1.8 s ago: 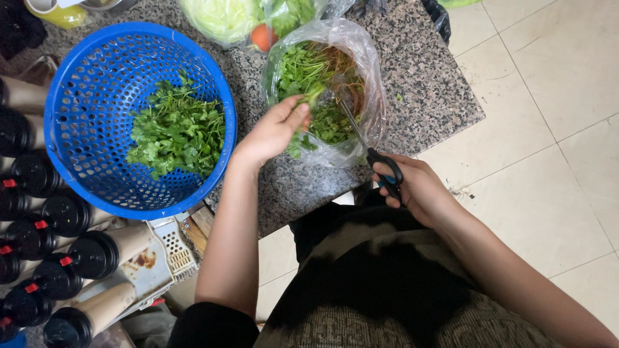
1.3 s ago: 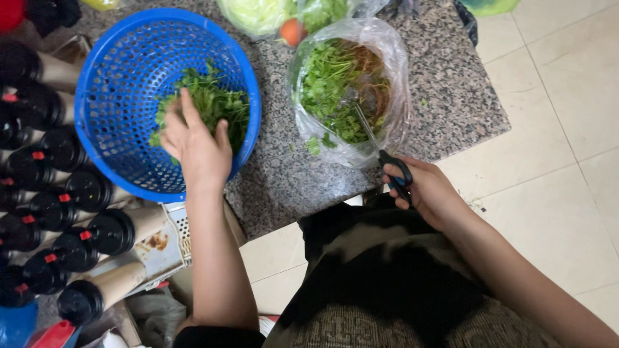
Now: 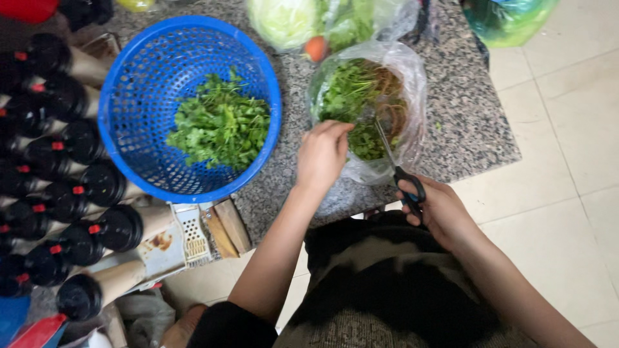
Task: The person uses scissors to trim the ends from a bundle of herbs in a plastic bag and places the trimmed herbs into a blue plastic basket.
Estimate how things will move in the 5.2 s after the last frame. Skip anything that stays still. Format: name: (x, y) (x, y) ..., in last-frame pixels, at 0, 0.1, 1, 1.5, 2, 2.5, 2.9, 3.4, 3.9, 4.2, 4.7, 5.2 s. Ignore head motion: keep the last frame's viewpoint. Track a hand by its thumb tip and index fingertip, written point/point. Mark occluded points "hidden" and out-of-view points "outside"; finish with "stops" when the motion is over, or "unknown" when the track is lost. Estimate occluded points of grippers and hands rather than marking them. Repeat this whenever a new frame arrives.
black and blue scissors: (397, 169) (398, 168) (397, 168) (393, 172) (390, 173) (390, 175) (388, 164) (379, 165) (377, 167) (374, 167) (373, 168) (389, 162)
small bunch of green herbs: hidden hidden (348, 115) (349, 127) (351, 133) (350, 138) (326, 139) (215, 122) hidden hidden hidden hidden
left hand: (340, 135)/(347, 128) (347, 127)/(355, 121) (352, 123)/(352, 116) (348, 135)/(353, 126) (347, 139)/(354, 130) (351, 143)/(352, 135) (335, 140)/(333, 128) (220, 136)/(183, 108) (227, 119)/(225, 108) (227, 124)/(227, 120) (217, 119)/(217, 117) (325, 133)/(324, 128)
right hand: (405, 183)/(399, 182) (407, 182)/(400, 182) (408, 184)/(400, 175) (403, 188)/(396, 177) (398, 191)/(392, 181) (396, 193)/(391, 183) (404, 176)/(397, 180) (393, 175)/(388, 182) (390, 177)/(388, 184) (388, 176)/(386, 183) (387, 176)/(386, 183) (402, 173)/(396, 178)

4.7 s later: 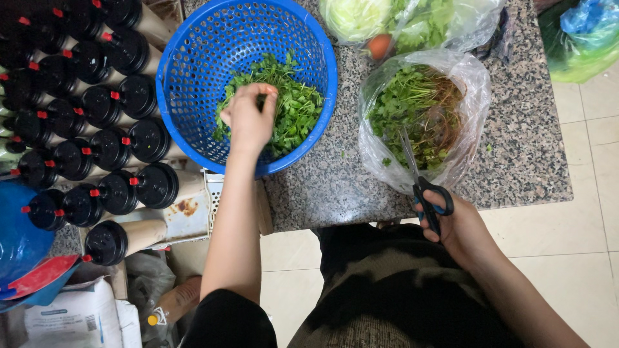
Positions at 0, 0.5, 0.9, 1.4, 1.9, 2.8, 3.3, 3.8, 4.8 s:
black and blue scissors: (418, 180) (436, 177) (444, 170) (459, 170) (457, 177) (453, 181) (451, 182) (446, 182) (435, 183)
leafy herb sprigs: hidden hidden hidden hidden (409, 124) (405, 131) (404, 141) (402, 153) (348, 134)
left hand: (271, 97)/(271, 95) (379, 134)/(379, 128) (398, 158)/(407, 146) (396, 124)/(407, 122) (405, 130)/(405, 124) (407, 128)/(402, 121) (418, 138)/(419, 132) (409, 123)/(410, 138) (350, 116)/(361, 116)
right hand: (431, 191)/(426, 197) (447, 191)/(438, 195) (462, 181)/(446, 186) (481, 174)/(461, 182) (468, 187)/(452, 195) (452, 216)/(464, 184) (457, 206)/(449, 186) (445, 209)/(449, 185) (450, 199)/(437, 193)

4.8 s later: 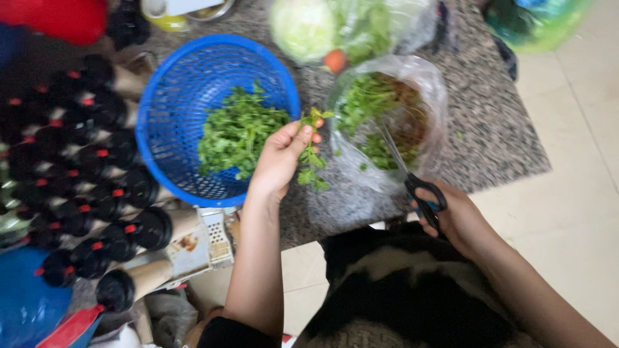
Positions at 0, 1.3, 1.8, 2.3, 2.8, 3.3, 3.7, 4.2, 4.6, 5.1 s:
black and blue scissors: (406, 176) (429, 175) (428, 175) (427, 163) (425, 170) (417, 175) (425, 179) (426, 184) (427, 180) (414, 181)
thick bunch of green herbs: hidden (373, 91) (376, 102) (377, 106) (371, 125) (382, 142) (377, 139) (377, 133) (379, 138) (375, 126)
left hand: (309, 130)/(321, 127) (378, 114)/(376, 88) (378, 115)/(375, 102) (378, 110)/(378, 110) (360, 109)/(370, 102) (390, 166)/(386, 131) (387, 150)/(395, 141) (381, 145)/(383, 130) (388, 150)/(387, 138) (371, 142)/(374, 134)
right hand: (422, 189)/(412, 185) (440, 190)/(435, 196) (439, 191)/(428, 191) (437, 178)/(429, 181) (441, 191)/(427, 178) (430, 197)/(420, 182) (430, 204)/(425, 183) (430, 211)/(428, 187) (431, 204)/(429, 184) (417, 195)/(413, 189)

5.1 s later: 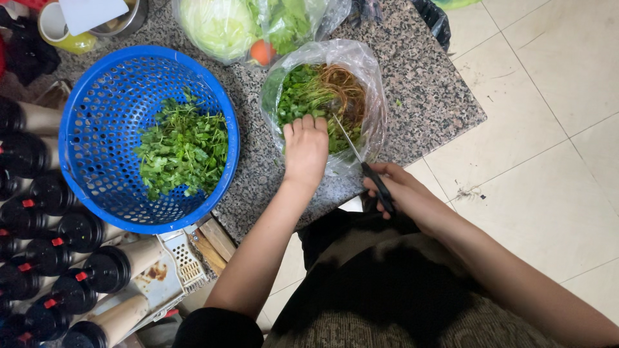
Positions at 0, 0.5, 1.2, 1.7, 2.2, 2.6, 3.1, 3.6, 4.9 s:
black and blue scissors: (364, 164) (361, 164) (356, 165) (369, 161) (361, 163) (350, 164) (347, 165) (371, 146) (364, 156)
thick bunch of green herbs: (315, 118) (314, 117) (312, 122) (304, 138) (240, 162) (186, 146) stops
left hand: (316, 134)/(317, 126) (311, 142)/(317, 128) (313, 139)/(314, 132) (316, 132)/(324, 133) (224, 143)/(242, 142) (226, 145)/(184, 127) (193, 146)/(157, 133) (292, 123)/(295, 115) (295, 156)/(293, 152)
right hand: (368, 178)/(366, 171) (366, 173)/(364, 175) (359, 177)/(357, 174) (384, 174)/(375, 173) (377, 174)/(372, 178) (366, 172)/(364, 180) (362, 174)/(359, 181) (387, 143)/(379, 154) (383, 156)/(372, 168)

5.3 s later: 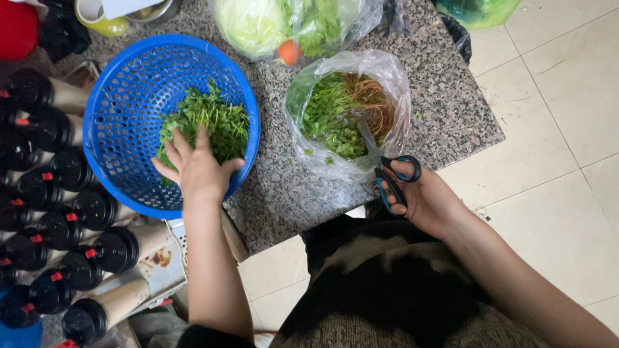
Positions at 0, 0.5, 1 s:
black and blue scissors: (379, 162) (407, 134) (411, 144)
left hand: (236, 158)/(201, 121) (348, 118)/(355, 107) (336, 104)/(340, 92)
right hand: (396, 162)/(385, 174) (425, 134)/(414, 144) (430, 146)/(417, 156)

